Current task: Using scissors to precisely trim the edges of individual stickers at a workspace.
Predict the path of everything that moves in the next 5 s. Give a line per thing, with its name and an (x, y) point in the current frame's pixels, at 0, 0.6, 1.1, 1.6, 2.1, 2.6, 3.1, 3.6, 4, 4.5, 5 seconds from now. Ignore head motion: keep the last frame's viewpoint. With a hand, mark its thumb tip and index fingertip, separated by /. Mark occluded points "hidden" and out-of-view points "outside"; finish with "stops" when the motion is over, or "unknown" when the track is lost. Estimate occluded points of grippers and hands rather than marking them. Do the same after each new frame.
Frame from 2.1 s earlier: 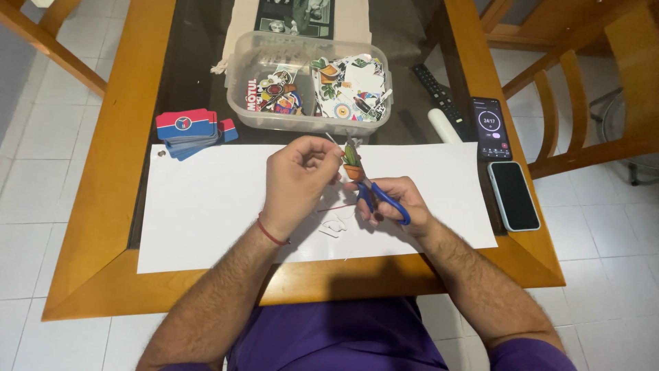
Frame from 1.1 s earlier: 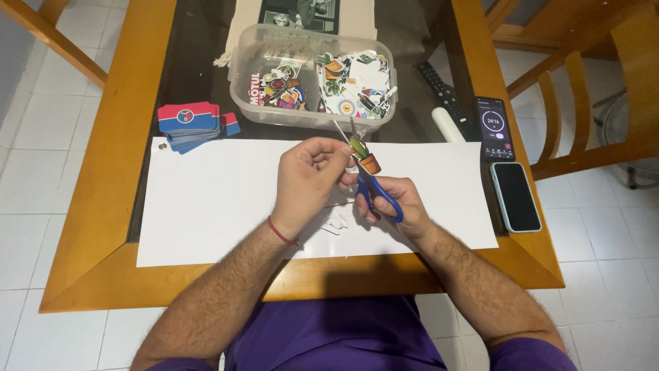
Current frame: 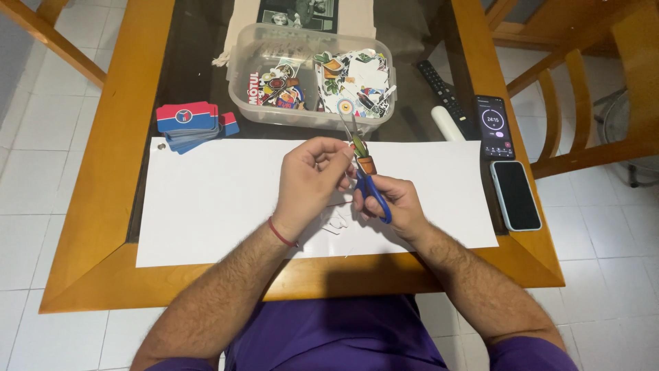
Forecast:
blue-handled scissors: (364, 175) (362, 178) (365, 181) (363, 183) (367, 178) (376, 171) (375, 167) (373, 169) (372, 169) (369, 173) (366, 173)
potted cactus sticker: (364, 156) (360, 158) (362, 162) (356, 166) (362, 159) (366, 154) (363, 151) (353, 148) (351, 146) (347, 150) (341, 145)
left hand: (350, 152)/(351, 151) (347, 152)/(351, 155) (351, 152)/(355, 158) (339, 154)/(343, 159) (340, 146)/(340, 142) (356, 155)/(352, 149) (350, 152)/(346, 144) (338, 143)/(335, 133) (364, 157)/(356, 141) (345, 144)/(348, 147) (339, 140)/(339, 141)
right hand: (363, 199)/(353, 191) (361, 200)/(347, 187) (364, 198)/(351, 199) (367, 203)/(353, 180) (369, 197)/(359, 171) (376, 192)/(361, 169) (375, 192)/(361, 170) (370, 193)/(358, 171) (368, 194)/(360, 169) (369, 200)/(354, 174) (368, 200)/(354, 176)

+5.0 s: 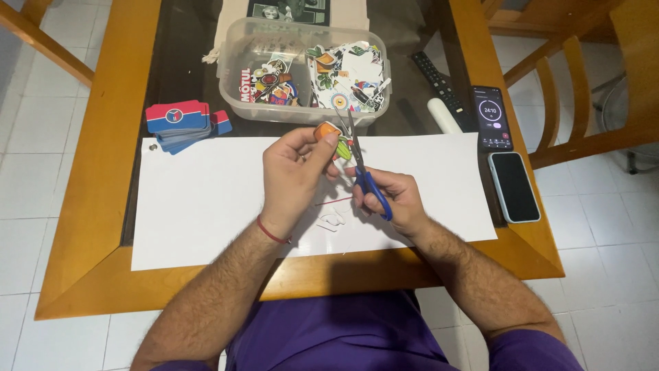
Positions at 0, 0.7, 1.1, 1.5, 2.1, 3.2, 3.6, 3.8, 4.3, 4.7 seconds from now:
potted cactus sticker: (335, 141) (332, 136) (335, 132) (346, 130) (346, 129) (354, 137) (352, 136) stops
left hand: (332, 136)/(333, 137) (328, 133)/(313, 123) (329, 131)/(322, 121) (339, 144)/(332, 121) (334, 140)/(331, 120) (339, 145)/(329, 134) (344, 150)/(332, 129) (347, 152)/(333, 124) stops

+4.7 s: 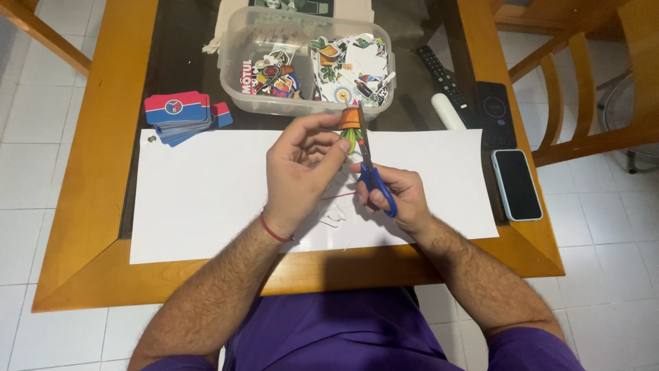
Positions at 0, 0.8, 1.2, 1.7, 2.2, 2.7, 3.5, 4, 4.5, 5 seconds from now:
blue-handled scissors: (368, 165) (367, 166) (370, 167) (369, 168) (371, 166) (372, 166) (380, 159) (389, 160) (370, 166) (371, 170)
potted cactus sticker: (351, 129) (351, 127) (356, 131) (354, 132) (356, 131) (357, 130) (368, 123) (379, 125) (356, 141) (355, 149)
left hand: (348, 144)/(338, 118) (340, 137)/(340, 112) (343, 142)/(345, 118) (343, 142)/(345, 118) (345, 142)/(351, 115) (345, 141)/(352, 114) (140, 83)/(150, 79) (354, 163)/(349, 162) (351, 140)/(350, 142) (355, 146)/(353, 152)
right hand: (369, 194)/(354, 170) (365, 195)/(354, 170) (372, 194)/(355, 168) (369, 193)/(354, 170) (371, 193)/(355, 168) (370, 193)/(355, 168) (383, 187)/(364, 159) (390, 189)/(370, 164) (378, 198)/(358, 171) (383, 202)/(354, 175)

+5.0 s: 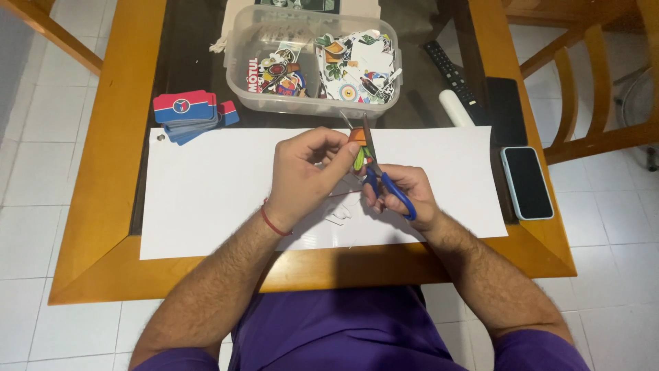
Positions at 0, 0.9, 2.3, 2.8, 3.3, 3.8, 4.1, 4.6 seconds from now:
potted cactus sticker: (358, 148) (355, 149) (373, 150) (371, 146) (360, 143) (363, 146) (355, 146) (353, 143)
left hand: (358, 144)/(356, 151) (356, 145)/(352, 143) (364, 153)/(363, 163) (364, 153)/(365, 159) (351, 141)/(354, 145) (355, 145)/(357, 147) (345, 140)/(345, 146) (342, 137)/(343, 142)
right hand: (387, 201)/(358, 174) (379, 200)/(356, 170) (383, 195)/(369, 196) (377, 192)/(365, 191) (372, 196)/(358, 167) (375, 193)/(359, 165) (372, 195)/(357, 167) (368, 196)/(356, 164)

